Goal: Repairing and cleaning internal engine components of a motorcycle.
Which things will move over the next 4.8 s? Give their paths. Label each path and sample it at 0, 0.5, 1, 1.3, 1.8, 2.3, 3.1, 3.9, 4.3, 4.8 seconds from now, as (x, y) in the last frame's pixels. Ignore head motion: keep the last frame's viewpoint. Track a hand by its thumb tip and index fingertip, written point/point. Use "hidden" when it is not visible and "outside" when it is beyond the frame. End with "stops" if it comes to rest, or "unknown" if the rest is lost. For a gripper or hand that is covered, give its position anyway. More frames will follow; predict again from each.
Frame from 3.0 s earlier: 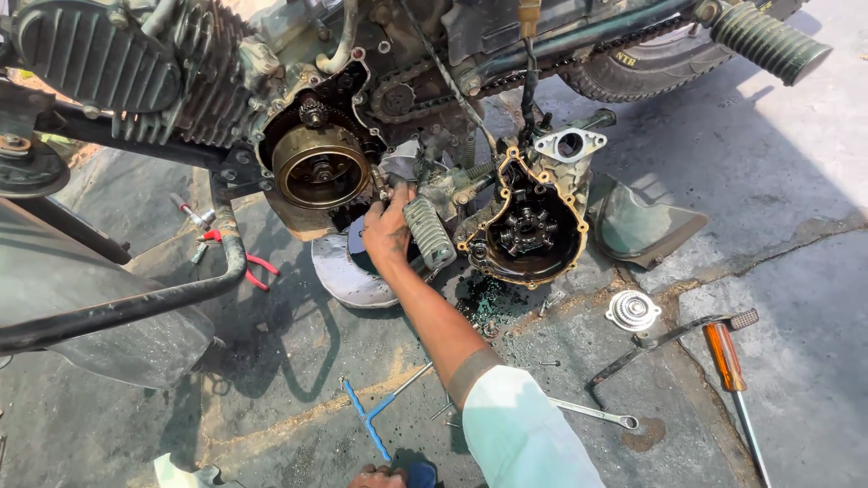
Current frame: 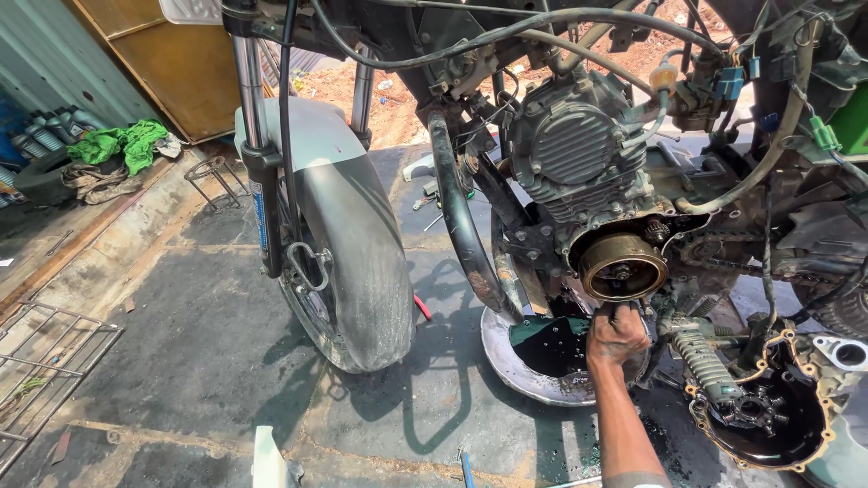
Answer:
blue cloth rag: hidden hidden hidden hidden hidden hidden outside (636, 441) outside outside
right hand: (614, 305)/(612, 316) (621, 308)/(622, 317) (590, 338)/(596, 333) (585, 341)/(586, 338) (590, 297)/(592, 308) (582, 343)/(593, 331) outside (618, 454)/(623, 444) outside outside

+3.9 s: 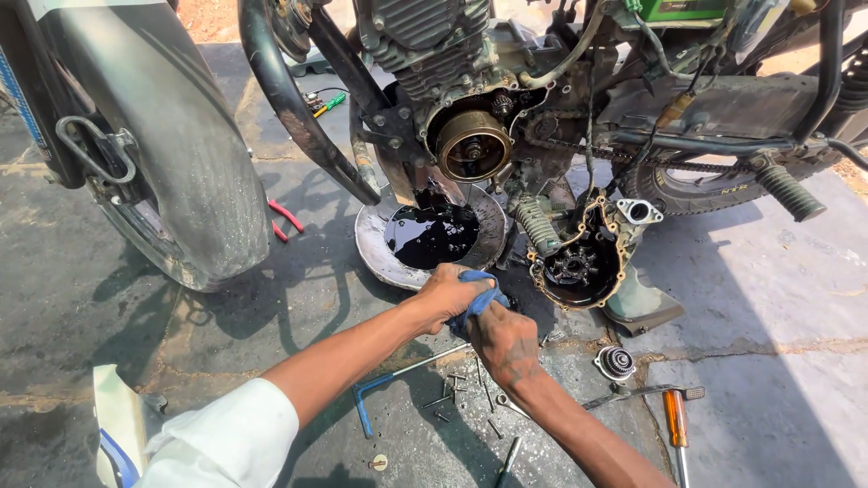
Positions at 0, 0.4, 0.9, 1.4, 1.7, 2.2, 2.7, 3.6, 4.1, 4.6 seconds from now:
red-handled pliers: (281, 217) (281, 217) (281, 217) (281, 217) (281, 217) (281, 217) (281, 217) (281, 217) (291, 218) (361, 276)
blue cloth rag: (477, 298) (458, 389) (466, 358) (403, 459) outside (326, 448) hidden hidden hidden hidden
left hand: (492, 283)/(488, 295) (472, 356)/(475, 366) (472, 342)/(471, 364) (427, 449)/(405, 445) outside/(390, 471) (306, 249)/(303, 240) (296, 258)/(282, 251) (286, 255)/(281, 256) (299, 266)/(287, 272) (351, 331)/(341, 320)
right hand: (469, 322)/(473, 313) (482, 387)/(473, 383) (456, 389)/(462, 368) (525, 474)/(489, 452) (563, 452)/(545, 435) (415, 411)/(413, 401) (361, 323)/(357, 316) (340, 296)/(336, 291) (359, 297)/(357, 296) (371, 284)/(366, 288)

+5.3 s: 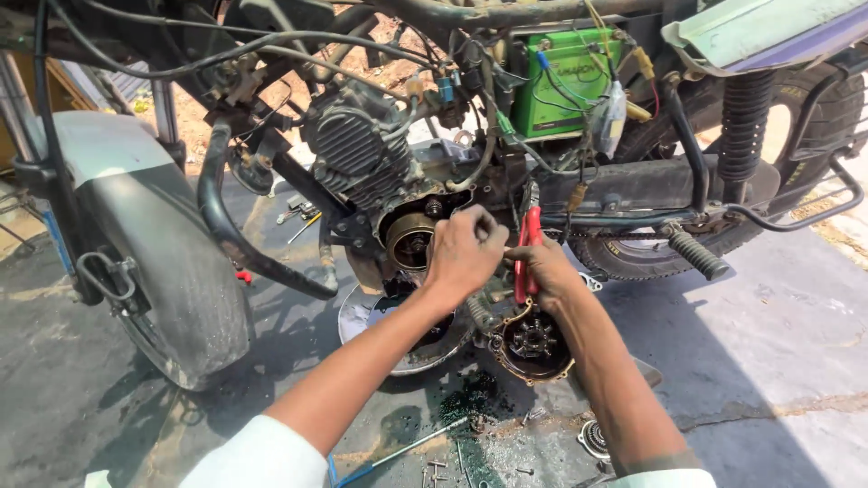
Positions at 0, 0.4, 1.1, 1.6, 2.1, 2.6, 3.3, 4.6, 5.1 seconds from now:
red-handled pliers: (529, 247) (500, 237) (478, 194) (473, 187) (472, 186) (476, 184) (499, 185) (489, 188) (489, 197)
left hand: (500, 230)/(492, 235) (513, 185)/(491, 146) (463, 156)/(459, 154) (468, 161)/(462, 156) (468, 163)/(463, 156) (469, 163)/(465, 157) stops
right hand: (507, 248)/(511, 244) (506, 225)/(502, 236) (496, 188)/(487, 198) (492, 172)/(473, 171) (490, 175)/(470, 173) (493, 172)/(475, 171) (501, 176)/(495, 184) (504, 181)/(495, 192) (496, 187)/(493, 202)

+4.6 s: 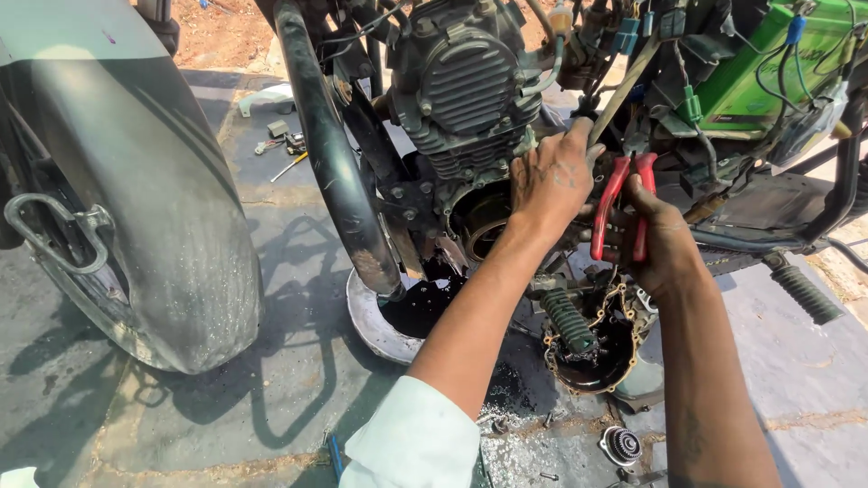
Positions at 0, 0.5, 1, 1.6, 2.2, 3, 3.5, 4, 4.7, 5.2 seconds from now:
red-handled pliers: (625, 190) (599, 207) (632, 195) (705, 191) (766, 201) outside outside (783, 176) (552, 78) (514, 64)
engine stator cover with wiring: (597, 339) (597, 339) (597, 339) (597, 339) (597, 339) (597, 339) (597, 349) (614, 338) (634, 341) (643, 319)
left hand: (601, 144)/(584, 140) (605, 144)/(589, 134) (605, 139)/(588, 124) (611, 141)/(587, 152) (651, 116)/(652, 97) (600, 222)/(580, 230) (619, 218)/(616, 242) (628, 224)/(619, 216) (640, 204)/(652, 212) (638, 193)/(648, 211)
right hand: (634, 180)/(605, 188) (616, 185)/(597, 200) (658, 157)/(612, 152) (668, 176)/(621, 150) (693, 191)/(665, 150) (708, 236)/(675, 242) (724, 214)/(667, 209) (693, 190)/(639, 184) (653, 168)/(643, 183) (663, 156)/(661, 175)

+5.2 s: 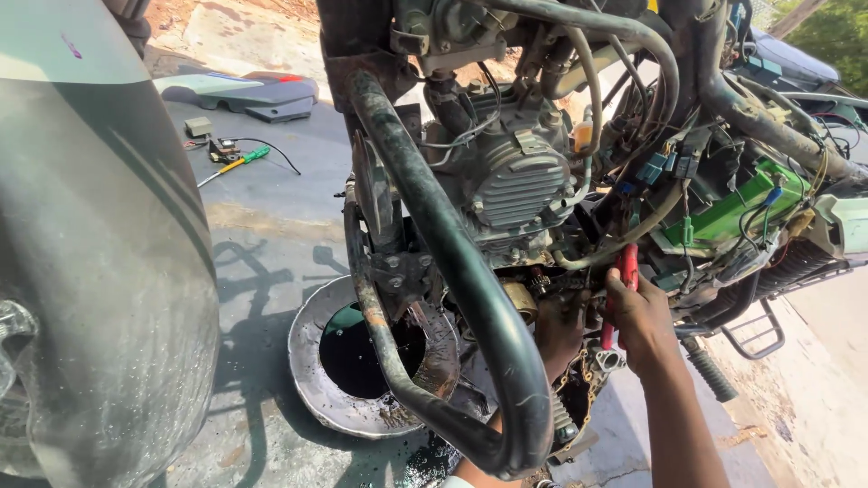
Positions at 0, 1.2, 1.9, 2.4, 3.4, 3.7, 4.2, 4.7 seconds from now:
red-handled pliers: (624, 278) (640, 365) outside outside stops
engine stator cover with wiring: (576, 404) (551, 419) (487, 397) (478, 430) outside outside outside outside
curled black cable tie: hidden hidden (678, 479) outside stops
left hand: (589, 297)/(593, 311) (588, 307)/(593, 322) (580, 340)/(576, 355) (603, 398)/(597, 413) outside (582, 470)/(562, 469) (586, 483)/(578, 481) outside
right hand: (615, 273)/(609, 285) (606, 359)/(617, 353) outside outside outside outside outside outside

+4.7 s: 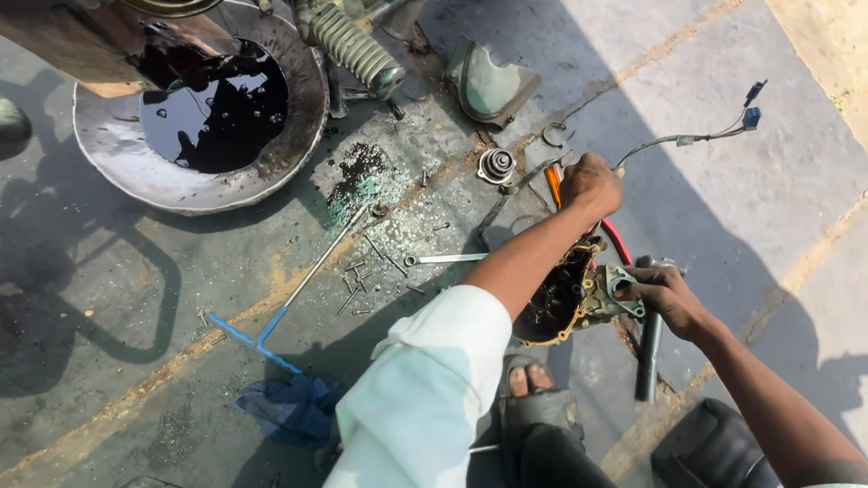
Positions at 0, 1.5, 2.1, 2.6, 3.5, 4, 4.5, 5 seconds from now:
engine stator cover with wiring: (563, 291) (544, 284) (537, 288) (546, 286) (541, 290) (540, 291) (541, 294) (549, 283)
left hand: (620, 176)/(600, 174) (518, 255)/(513, 257) (513, 260)/(510, 258) (519, 257)/(516, 258) (521, 245)/(517, 247) (517, 250)/(508, 241) (519, 254)/(508, 243) (529, 207)/(525, 207)
right hand: (623, 292)/(611, 286) (552, 258)/(558, 251) (564, 249)/(558, 246) (612, 194)/(604, 189) (541, 224)/(543, 218) (540, 217)/(546, 214) (546, 229)/(549, 226) (549, 190)/(547, 179)

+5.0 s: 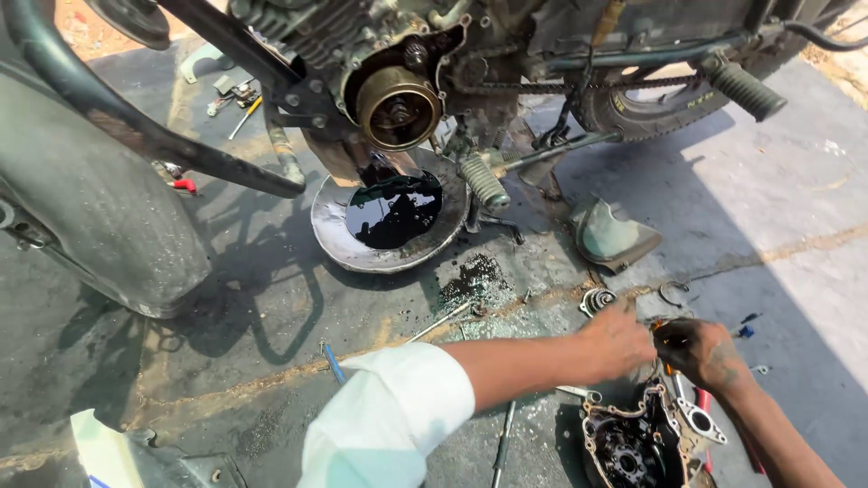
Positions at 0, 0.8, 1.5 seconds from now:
left hand: (629, 354)/(626, 353) (557, 172)/(562, 168) (579, 190)/(573, 171)
right hand: (659, 345)/(659, 334) (474, 33)/(483, 21) (470, 29)/(477, 23)

